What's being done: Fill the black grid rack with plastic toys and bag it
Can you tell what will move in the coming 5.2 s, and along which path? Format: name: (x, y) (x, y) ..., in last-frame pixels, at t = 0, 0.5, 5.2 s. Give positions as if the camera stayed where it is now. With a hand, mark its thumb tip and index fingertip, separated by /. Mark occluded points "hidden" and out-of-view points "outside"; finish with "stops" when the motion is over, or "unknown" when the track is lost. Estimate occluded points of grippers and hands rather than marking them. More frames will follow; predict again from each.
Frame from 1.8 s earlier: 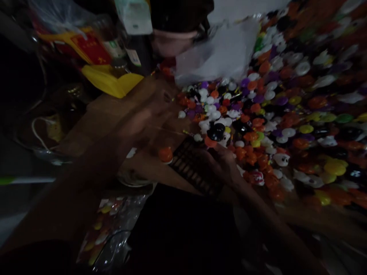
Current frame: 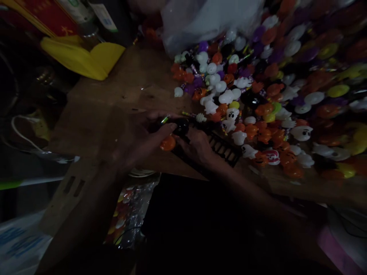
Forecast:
small dark tool with green tip: (163, 121) (176, 126) hidden
stack of clear plastic bags: (211, 23) (211, 23) outside
left hand: (175, 122)/(177, 116) (185, 128)/(186, 125) outside
right hand: (174, 137)/(174, 133) (180, 141)/(176, 142) unknown

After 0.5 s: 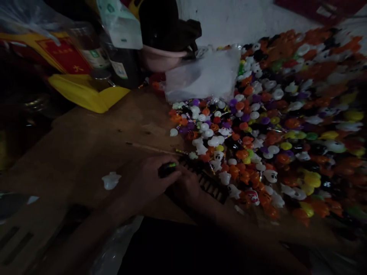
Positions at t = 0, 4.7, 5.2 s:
stack of clear plastic bags: (202, 76) (210, 60) (211, 66)
left hand: (177, 170)/(178, 167) (192, 74)/(193, 69) unknown

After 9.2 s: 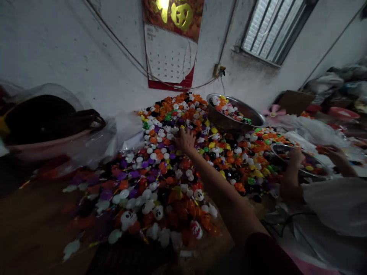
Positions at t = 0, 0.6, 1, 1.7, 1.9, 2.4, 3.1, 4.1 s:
right hand: (174, 139)/(179, 132) (158, 158)/(153, 147) (172, 178)/(171, 179) (156, 151)/(155, 147) (143, 153)/(141, 147) (195, 149)/(192, 149) (196, 149)/(194, 147) (185, 152)/(187, 152)

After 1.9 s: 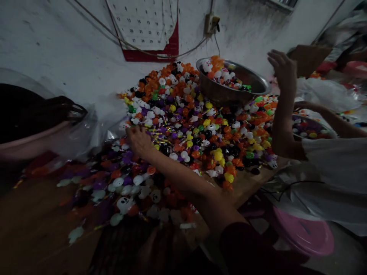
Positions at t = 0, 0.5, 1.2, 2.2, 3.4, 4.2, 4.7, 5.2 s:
small dark tool with green tip: hidden hidden hidden hidden hidden outside (39, 274) (64, 249)
orange pumpkin toy with purple base: hidden hidden hidden hidden (142, 185) (93, 221) (94, 223) hidden
left hand: (163, 231)/(166, 228) (167, 233)/(170, 228) (165, 230)/(170, 225) (166, 229)/(169, 227) (148, 190)/(143, 180) outside/(41, 269) unknown
right hand: (128, 139)/(126, 133) (187, 128)/(184, 129) (189, 128)/(188, 127) (175, 132)/(177, 132) (150, 201)/(157, 201) (91, 246)/(88, 247) (97, 243)/(92, 245) (93, 249)/(89, 245)

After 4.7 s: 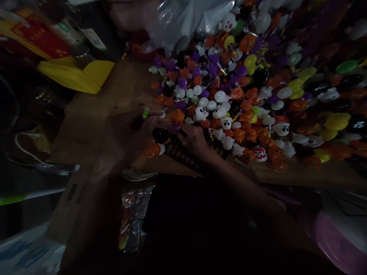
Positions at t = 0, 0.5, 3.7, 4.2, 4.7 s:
small dark tool with green tip: (159, 124) (171, 119) hidden hidden hidden

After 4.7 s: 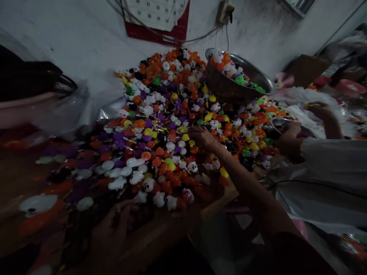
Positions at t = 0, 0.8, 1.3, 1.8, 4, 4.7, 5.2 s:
toy with round yellow base: hidden (184, 128) (200, 134) (201, 138) hidden hidden hidden
handful of toy stems with round bases: hidden (173, 128) (171, 129) (197, 128) (185, 136) (160, 125) hidden
left hand: (131, 205)/(133, 205) (177, 136)/(177, 135) (181, 128)/(178, 134) (203, 120)/(203, 125) (188, 139)/(188, 136) (160, 113)/(162, 112) unknown
right hand: (194, 139)/(186, 139) (190, 132)/(189, 131) (201, 136)/(198, 132) (195, 138)/(196, 123) (276, 115)/(267, 114) (203, 136)/(197, 136) (181, 141)/(172, 138)

